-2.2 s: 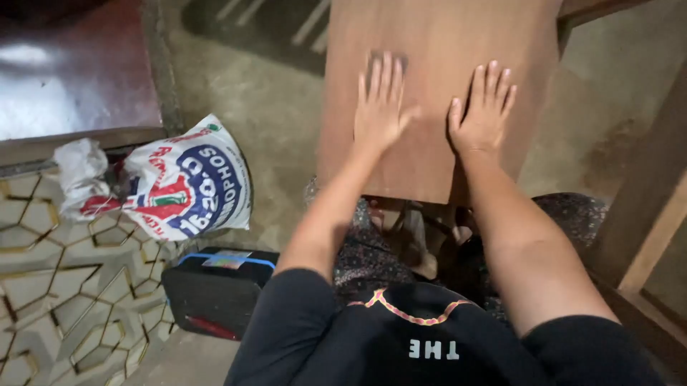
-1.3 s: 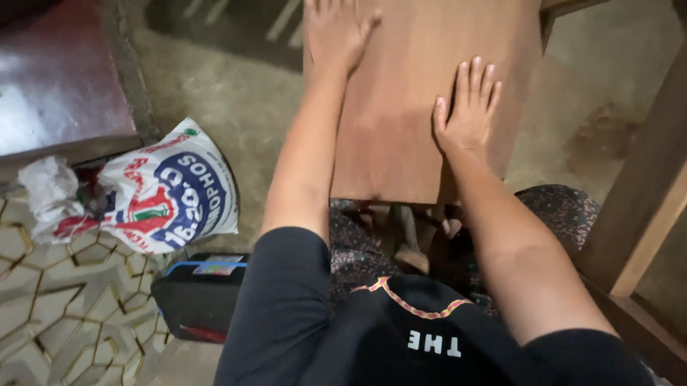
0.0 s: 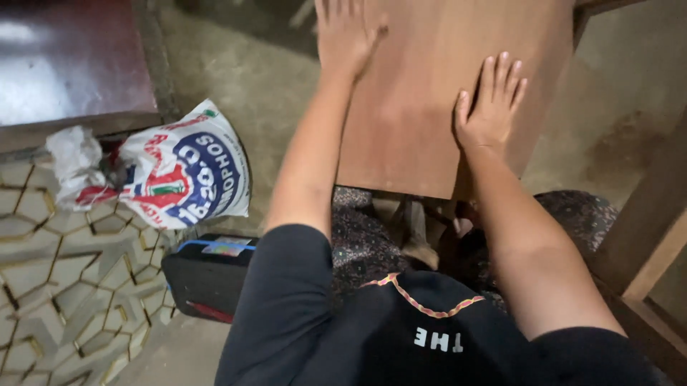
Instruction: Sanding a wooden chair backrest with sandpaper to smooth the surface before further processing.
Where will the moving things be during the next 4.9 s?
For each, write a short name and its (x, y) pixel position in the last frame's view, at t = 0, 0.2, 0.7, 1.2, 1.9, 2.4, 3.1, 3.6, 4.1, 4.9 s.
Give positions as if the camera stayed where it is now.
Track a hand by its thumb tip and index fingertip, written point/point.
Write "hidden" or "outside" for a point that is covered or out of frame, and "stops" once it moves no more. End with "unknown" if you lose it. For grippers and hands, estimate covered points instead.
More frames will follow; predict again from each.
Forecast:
dark rectangular sandpaper piece: (343, 65) (341, 73) (328, 116) (348, 116) (378, 115) (386, 137) (396, 165) (403, 96) (412, 11) (380, 60)
right hand: (466, 89)/(492, 56) (465, 94)/(492, 59) (463, 98)/(492, 63) (465, 88)/(492, 54) (467, 94)/(495, 61) (467, 90)/(496, 56) (453, 105)/(478, 70) (434, 105)/(447, 79) stops

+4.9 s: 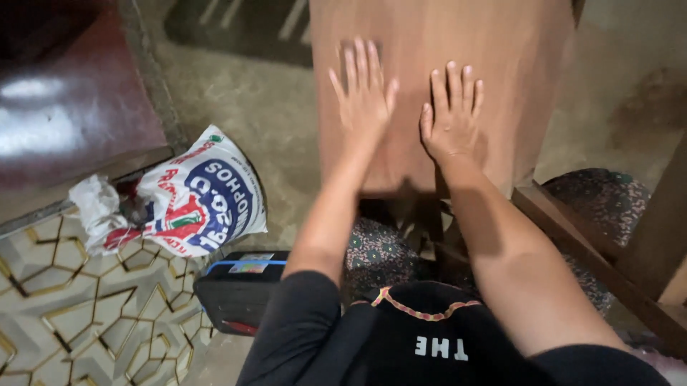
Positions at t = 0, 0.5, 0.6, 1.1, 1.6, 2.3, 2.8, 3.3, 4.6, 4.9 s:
dark rectangular sandpaper piece: (361, 64) (359, 26) (361, 81) (347, 106) outside (334, 126) outside (340, 164) (373, 163) (372, 152)
left hand: (395, 78)/(371, 44) (395, 46)/(368, 13) (397, 96)/(371, 62) (381, 119)/(355, 87) outside (373, 135)/(345, 105) outside (377, 168)/(348, 142) (359, 159)/(332, 141) (316, 147)/(304, 148)
right hand: (427, 101)/(437, 70) (427, 100)/(436, 69) (427, 101)/(435, 70) (427, 104)/(437, 71) (429, 102)/(438, 71) (427, 107)/(435, 73) (423, 99)/(432, 67) (420, 103)/(429, 72) (424, 104)/(432, 73) (385, 161)/(379, 134)

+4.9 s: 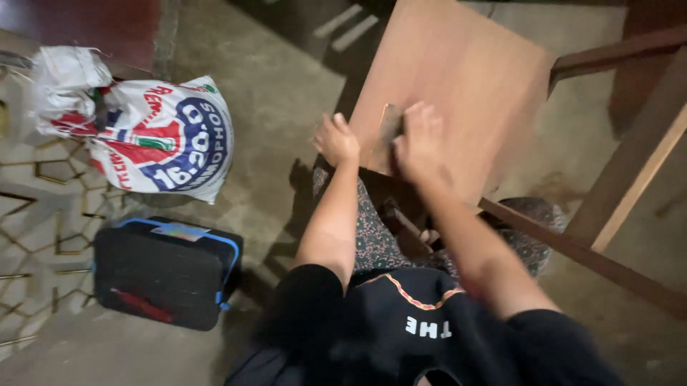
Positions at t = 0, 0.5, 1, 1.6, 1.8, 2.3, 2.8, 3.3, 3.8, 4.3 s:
dark rectangular sandpaper piece: (393, 128) (424, 72) (436, 28) (431, 117) (440, 106) (447, 147) outside outside outside outside
left hand: (338, 115)/(321, 115) (325, 115)/(313, 112) (321, 114)/(312, 110) (356, 109)/(338, 99) (449, 129)/(452, 97) (430, 141)/(435, 126) outside outside outside outside
right hand: (402, 137)/(412, 110) (400, 96)/(414, 65) (411, 48)/(432, 18) (435, 186)/(461, 153) (464, 195)/(497, 160) (575, 225)/(646, 184) outside outside outside outside

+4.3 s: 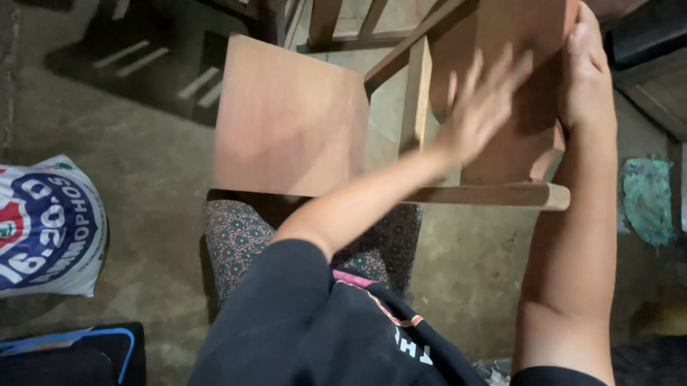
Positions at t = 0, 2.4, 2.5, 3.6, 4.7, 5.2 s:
dark rectangular sandpaper piece: (509, 77) (521, 86) (518, 75) outside (498, 118) (435, 144)
left hand: (506, 100)/(522, 59) (501, 112)/(524, 78) (509, 62)/(516, 31) (495, 20)/outside (480, 156)/(484, 115) (425, 173)/(438, 147)
right hand: (581, 27)/outside (567, 33)/(569, 51) (560, 33)/(564, 52) (545, 67)/outside unknown

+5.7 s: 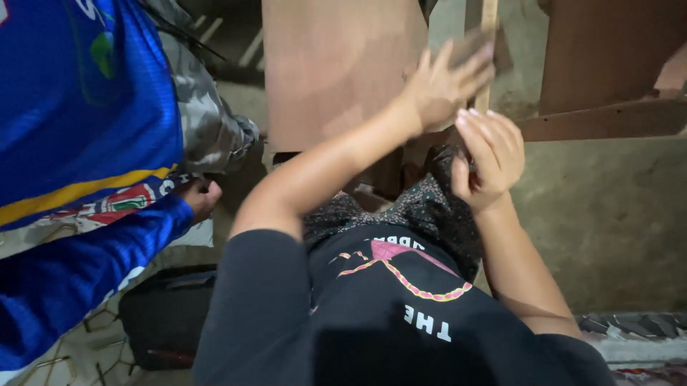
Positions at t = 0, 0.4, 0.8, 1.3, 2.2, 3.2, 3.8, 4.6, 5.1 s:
dark rectangular sandpaper piece: (472, 60) outside (433, 90) (348, 110) (336, 109) (334, 75) (345, 112) (336, 72) (355, 32)
left hand: (473, 102)/(495, 66) (477, 4)/outside (432, 133)/(445, 107) (358, 130)/(364, 108) (358, 137)/(349, 108) (360, 97)/(345, 69) (368, 140)/(356, 109) (283, 110)/(267, 112) (284, 108)/(268, 108)
right hand: (465, 152)/(456, 123) (449, 151)/(449, 122) (442, 164)/(438, 131) (430, 97)/(449, 48) (446, 40)/outside (447, 51)/(500, 1) (449, 55)/(501, 14) (377, 73)/(386, 24) (332, 63)/(347, 34)

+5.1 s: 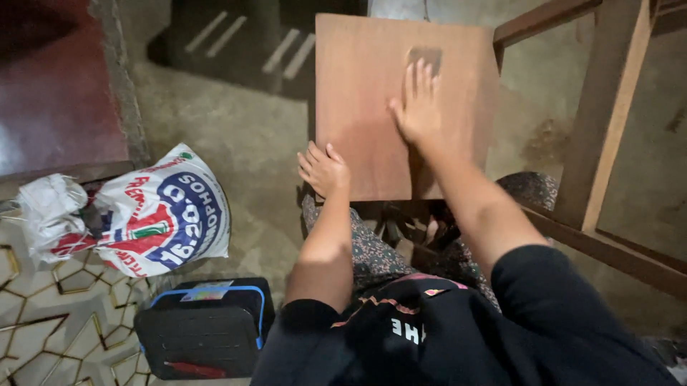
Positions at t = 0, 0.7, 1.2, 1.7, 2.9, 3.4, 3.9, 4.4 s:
dark rectangular sandpaper piece: (423, 71) (464, 99) (451, 167) (469, 55) (448, 78) (426, 167) (446, 28) (425, 175)
left hand: (328, 144)/(310, 142) (320, 148)/(303, 146) (321, 146)/(304, 145) (323, 144)/(306, 142) (325, 143)/(306, 143) (373, 167)/(367, 148) (378, 161)/(371, 137) (376, 163)/(369, 141)
right hand: (388, 98)/(408, 66) (426, 118)/(454, 91) (414, 185)/(438, 155) (426, 81)/(461, 49) (413, 107)/(435, 72) (396, 196)/(410, 162) (406, 58)/(431, 22) (394, 200)/(410, 166)

